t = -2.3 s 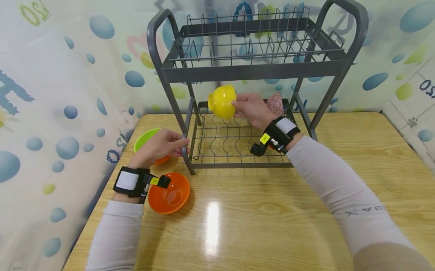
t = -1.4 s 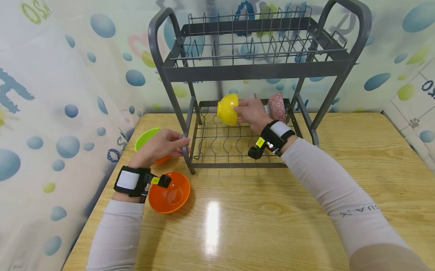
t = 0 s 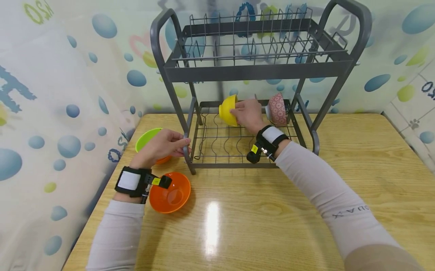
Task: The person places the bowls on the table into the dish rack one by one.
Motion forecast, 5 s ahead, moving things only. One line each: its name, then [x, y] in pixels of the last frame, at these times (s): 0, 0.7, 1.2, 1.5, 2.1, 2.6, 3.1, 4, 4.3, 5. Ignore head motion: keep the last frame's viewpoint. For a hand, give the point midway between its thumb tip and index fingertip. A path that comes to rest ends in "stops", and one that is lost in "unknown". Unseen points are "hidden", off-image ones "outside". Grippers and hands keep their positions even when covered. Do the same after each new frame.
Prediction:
left hand: [186, 145] [186, 145] [186, 145] [186, 145] [186, 145] [186, 146] [184, 146] [157, 175] [159, 179] [159, 183]
right hand: [228, 107] [228, 108] [230, 107] [236, 109] [254, 152] [263, 166] stops

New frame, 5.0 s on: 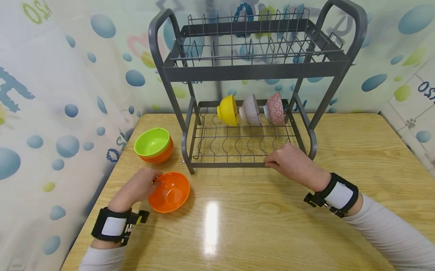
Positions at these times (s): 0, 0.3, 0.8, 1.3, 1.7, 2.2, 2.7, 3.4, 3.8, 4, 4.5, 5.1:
orange bowl: [169, 192] [170, 189] [176, 187] [190, 188] [196, 191] [199, 195] [203, 190] [208, 162] [206, 136] [202, 124] [203, 99] [202, 98]
left hand: [158, 183] [157, 182] [163, 178] [180, 178] [187, 178] [191, 182] [194, 177] [178, 137] [184, 138] stops
right hand: [262, 166] [262, 167] [262, 166] [260, 166] [230, 189] [212, 207] [218, 202] [223, 174] [222, 144] [217, 128] [211, 101] [209, 95]

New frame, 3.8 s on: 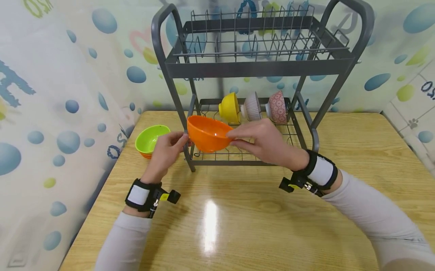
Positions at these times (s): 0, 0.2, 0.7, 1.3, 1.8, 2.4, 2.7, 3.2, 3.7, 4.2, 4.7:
orange bowl: [209, 134] [205, 122] [206, 96] [205, 95] [208, 102] [206, 109] stops
right hand: [224, 142] [220, 126] [213, 98] [211, 92] [212, 100] [208, 107] [206, 106] [203, 105] [201, 106] stops

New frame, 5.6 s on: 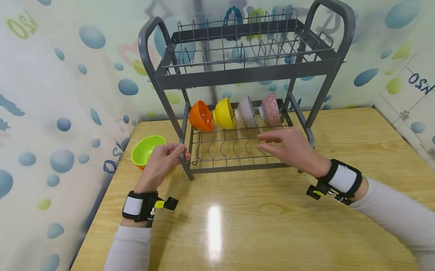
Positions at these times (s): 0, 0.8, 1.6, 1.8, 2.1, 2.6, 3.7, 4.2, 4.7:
green bowl: [148, 149] [148, 149] [148, 149] [150, 148] [149, 148] [149, 148] [142, 149] [175, 159] [214, 163]
left hand: [183, 149] [175, 148] [153, 156] [153, 161] [152, 165] [152, 164] [143, 161] [174, 181] [210, 187]
right hand: [254, 143] [284, 163] stops

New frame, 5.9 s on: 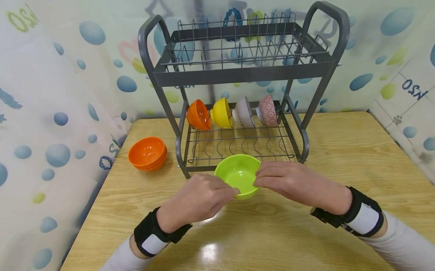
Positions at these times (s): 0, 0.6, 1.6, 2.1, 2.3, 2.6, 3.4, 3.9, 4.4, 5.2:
green bowl: [239, 176] [243, 165] [264, 131] [271, 134] [273, 136] [276, 136] stops
left hand: [232, 197] [207, 163] [176, 144] [178, 146] [178, 147] [178, 147] [178, 147] [178, 147] [178, 147] [174, 146]
right hand: [256, 186] [259, 174] [274, 133] [278, 133] [279, 133] [281, 132] [281, 134] [281, 133] [285, 131] [302, 138]

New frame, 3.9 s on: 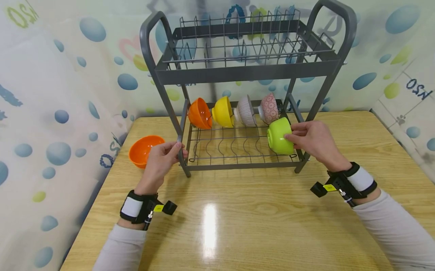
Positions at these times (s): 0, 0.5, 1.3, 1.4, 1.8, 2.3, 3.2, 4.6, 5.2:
left hand: [180, 146] [180, 146] [176, 145] [170, 145] [149, 155] [152, 163] [151, 163] [148, 163] [150, 171]
right hand: [284, 133] [288, 131] [305, 138] stops

